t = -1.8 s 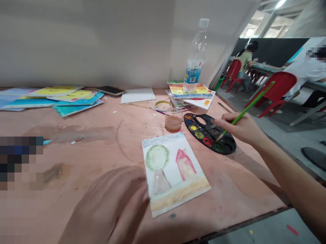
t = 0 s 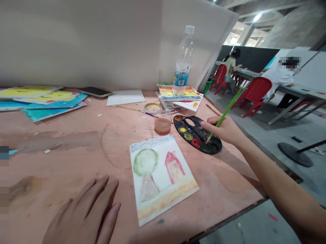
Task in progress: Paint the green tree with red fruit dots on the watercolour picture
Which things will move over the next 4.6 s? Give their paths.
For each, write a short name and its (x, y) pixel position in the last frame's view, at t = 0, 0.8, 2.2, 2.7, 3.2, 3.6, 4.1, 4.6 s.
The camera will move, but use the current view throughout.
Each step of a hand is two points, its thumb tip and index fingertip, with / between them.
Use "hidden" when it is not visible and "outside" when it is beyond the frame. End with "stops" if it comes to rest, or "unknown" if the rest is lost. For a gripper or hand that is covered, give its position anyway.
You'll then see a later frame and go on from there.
green paintbrush: (225, 114) (224, 116) (224, 122) (236, 116) (208, 127) (188, 139) (187, 141) (192, 142)
left hand: (110, 213)/(114, 187) (110, 212)/(117, 185) (114, 212)/(107, 181) (126, 216)/(113, 183) (96, 224)/(60, 195) (110, 229)/(115, 200) (114, 232)/(129, 198) (119, 229)/(134, 194)
right hand: (201, 123)/(217, 131) (199, 125)/(217, 131) (199, 131)/(215, 138) (204, 123)/(218, 135) (162, 135)/(162, 145) (156, 152)/(168, 162) (154, 156)/(168, 165) (154, 154)/(166, 164)

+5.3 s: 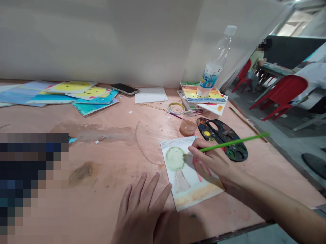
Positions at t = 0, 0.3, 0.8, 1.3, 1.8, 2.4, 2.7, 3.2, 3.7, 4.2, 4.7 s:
green paintbrush: (226, 144) (223, 143) (225, 138) (204, 129) (280, 114) (251, 121) (271, 114) (198, 107) stops
right hand: (190, 149)/(198, 159) (188, 145)/(198, 154) (189, 141)/(196, 150) (176, 138)/(187, 146) (209, 116)/(215, 130) (233, 118)/(245, 131) (248, 106)/(244, 115) (188, 97)/(198, 106) (192, 91)/(198, 103) (187, 95)/(189, 98) (189, 94)/(190, 96)

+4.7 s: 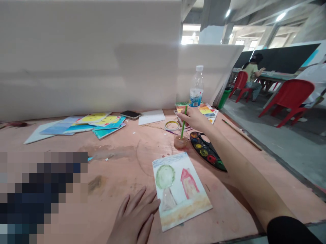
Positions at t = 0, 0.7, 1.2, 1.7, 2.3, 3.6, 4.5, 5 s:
green paintbrush: (183, 124) (185, 121) (189, 115) (192, 114) (193, 113) (194, 112) (197, 112) (195, 110)
left hand: (147, 214)/(161, 202) (147, 215)/(161, 202) (176, 160)/(169, 139) (184, 145)/(179, 133) stops
right hand: (175, 116)/(178, 116) (180, 108)/(187, 118) (183, 103)/(192, 112) (187, 101)/(195, 111) (187, 101)/(195, 110) (188, 99)/(196, 111) (189, 101)/(197, 110) (187, 98)/(196, 112)

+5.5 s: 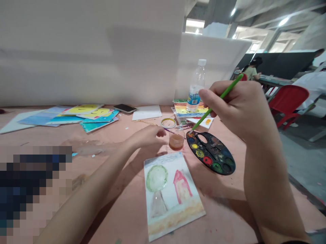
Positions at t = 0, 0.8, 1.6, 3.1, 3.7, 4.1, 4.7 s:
green paintbrush: (215, 104) (217, 109) (235, 131) (170, 153) (170, 157) (181, 152) (180, 153)
left hand: (167, 144)/(167, 138) (158, 151)/(155, 154) (170, 153)/(161, 152) (167, 158)/(162, 154) stops
right hand: (199, 92)/(215, 113) (199, 105)/(211, 116) (238, 120)/(240, 130) (168, 148)/(174, 156) (168, 150)/(172, 160) (178, 145)/(181, 154) (178, 146)/(179, 155)

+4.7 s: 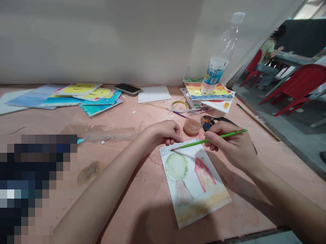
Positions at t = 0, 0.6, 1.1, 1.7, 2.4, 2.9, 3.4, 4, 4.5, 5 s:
green paintbrush: (208, 140) (210, 140) (219, 136) (230, 130) (222, 133) (229, 132) (226, 103) (194, 102) (197, 106) (191, 103)
left hand: (185, 143)/(179, 140) (185, 144)/(179, 141) (185, 144)/(178, 141) (185, 143)/(179, 140) (184, 143)/(177, 140) (184, 143)/(178, 140) (186, 143)/(177, 138) (193, 135)/(192, 119) (191, 133)/(191, 118) (190, 132)/(191, 118)
right hand: (204, 133)/(207, 142) (204, 132)/(210, 145) (213, 127)/(219, 140) (221, 120)/(228, 134) (217, 123)/(223, 135) (219, 122)/(225, 136) (226, 90)/(227, 101) (185, 93)/(195, 106) (186, 96)/(195, 108) (183, 100)/(183, 97)

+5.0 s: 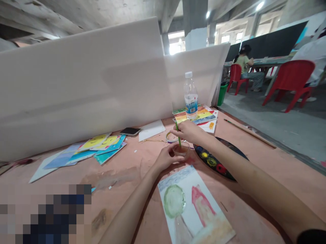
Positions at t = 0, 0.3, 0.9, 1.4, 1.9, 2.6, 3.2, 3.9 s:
green paintbrush: (178, 136) (179, 135) (178, 135) (183, 127) (184, 127) (190, 126) (188, 127) (187, 127)
right hand: (170, 136)/(171, 131) (169, 135)/(173, 135) (167, 130)/(178, 138) (172, 120)/(179, 126) (172, 119)/(181, 128) (179, 118)/(190, 125) (178, 119)/(189, 126) (177, 120)/(189, 127)

